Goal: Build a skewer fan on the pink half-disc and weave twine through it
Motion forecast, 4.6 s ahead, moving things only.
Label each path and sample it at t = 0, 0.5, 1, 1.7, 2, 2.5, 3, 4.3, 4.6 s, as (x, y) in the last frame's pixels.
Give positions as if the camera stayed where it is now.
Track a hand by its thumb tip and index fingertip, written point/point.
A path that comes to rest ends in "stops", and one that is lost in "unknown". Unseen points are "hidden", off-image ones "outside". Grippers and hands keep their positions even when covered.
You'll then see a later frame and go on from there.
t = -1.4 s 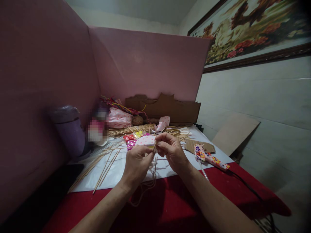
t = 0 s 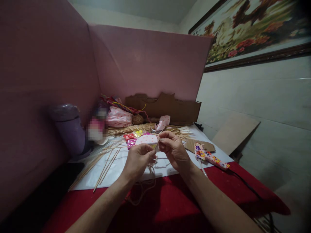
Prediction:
left hand: (160, 150)/(154, 154) (158, 148)/(153, 151) (155, 150)/(148, 152) (160, 153)/(152, 151) (159, 151)/(152, 155) (157, 149)/(146, 155) (157, 151)/(152, 150) (156, 149)/(147, 148) (150, 148)/(146, 148)
right hand: (161, 140)/(162, 137) (162, 138)/(163, 135) (159, 141)/(160, 138) (162, 139)/(164, 135) (163, 139)/(164, 135) (162, 139)/(163, 136) (165, 137)/(167, 133) (153, 145)/(151, 144) (152, 149)/(151, 150)

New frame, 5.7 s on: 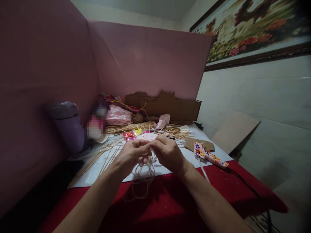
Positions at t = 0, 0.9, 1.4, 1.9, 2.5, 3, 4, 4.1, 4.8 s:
left hand: (153, 144)/(152, 147) (143, 145)/(147, 149) (143, 145)/(147, 149) (146, 145)/(148, 135) (148, 145)/(150, 145) (153, 145)/(150, 149) (147, 145)/(147, 149) (148, 145)/(146, 148) (153, 144)/(147, 145)

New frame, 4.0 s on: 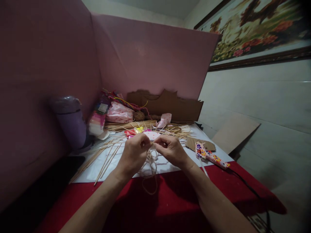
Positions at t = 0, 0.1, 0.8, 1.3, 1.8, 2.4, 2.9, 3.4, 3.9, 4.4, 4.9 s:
left hand: (150, 143)/(150, 147) (150, 143)/(148, 146) (157, 142)/(150, 143) (158, 153)/(155, 150) (155, 137)/(148, 147) (154, 141)/(151, 143) (156, 155)/(157, 151) (152, 143)/(149, 141) (142, 137)/(138, 136) (146, 139)/(143, 137) (144, 139)/(141, 138)
right hand: (153, 144)/(154, 148) (154, 144)/(155, 148) (155, 145)/(154, 150) (154, 147)/(155, 154) (156, 143)/(157, 149) (153, 144)/(152, 150) (153, 149)/(160, 159) (159, 135)/(157, 141) (167, 128)/(165, 135) (154, 141)/(154, 147) (157, 136)/(154, 138)

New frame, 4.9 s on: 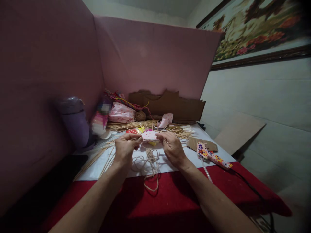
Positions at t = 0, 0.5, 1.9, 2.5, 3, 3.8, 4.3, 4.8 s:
left hand: (145, 139)/(142, 137) (150, 142)/(146, 138) (153, 148)/(153, 149) (151, 143)/(150, 145) (153, 139)/(146, 145) (155, 150)/(152, 146) (154, 137)/(146, 146) (154, 140)/(149, 146)
right hand: (158, 136)/(155, 138) (152, 145)/(149, 145) (157, 139)/(155, 147) (154, 145)/(154, 148) (153, 144)/(152, 146) (155, 142)/(157, 148) (156, 143)/(155, 146) (154, 146)/(152, 147)

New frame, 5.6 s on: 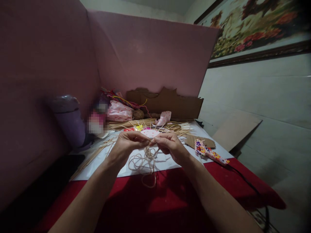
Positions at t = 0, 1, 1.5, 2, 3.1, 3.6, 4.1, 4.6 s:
left hand: (151, 143)/(149, 140) (152, 138)/(151, 149) (149, 137)/(144, 141) (149, 137)/(147, 138) (153, 142)/(154, 141) (148, 144)/(151, 146) (147, 144)/(148, 150) (149, 144)/(149, 152)
right hand: (155, 138)/(150, 146) (151, 141)/(151, 145) (151, 140)/(151, 147) (151, 140)/(150, 145) (151, 143)/(152, 146) (152, 141)/(156, 145) (151, 138)/(155, 144) (152, 134)/(155, 143)

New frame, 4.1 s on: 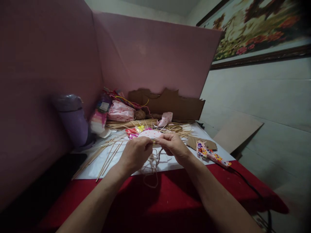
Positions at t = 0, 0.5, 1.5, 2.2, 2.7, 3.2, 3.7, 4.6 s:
pink half-disc with skewers: (151, 135) (151, 135) (151, 135) (151, 133) (150, 135) (151, 126) (145, 130) (127, 121)
beige twine: (153, 162) (153, 161) (162, 145) (164, 152) (162, 157) (160, 155) (154, 161) (152, 155)
left hand: (149, 144)/(150, 150) (151, 144)/(152, 152) (157, 148)/(160, 152) (159, 153)/(160, 157) (159, 153)/(159, 159) (155, 156)/(158, 159) (151, 131)/(153, 133) (135, 119)/(131, 120)
right hand: (154, 138)/(158, 144) (155, 135)/(157, 144) (174, 125)/(174, 133) (161, 130)/(163, 135) (160, 132)/(161, 136) (166, 127)/(165, 128) (163, 127)/(161, 128) (181, 121)/(179, 127)

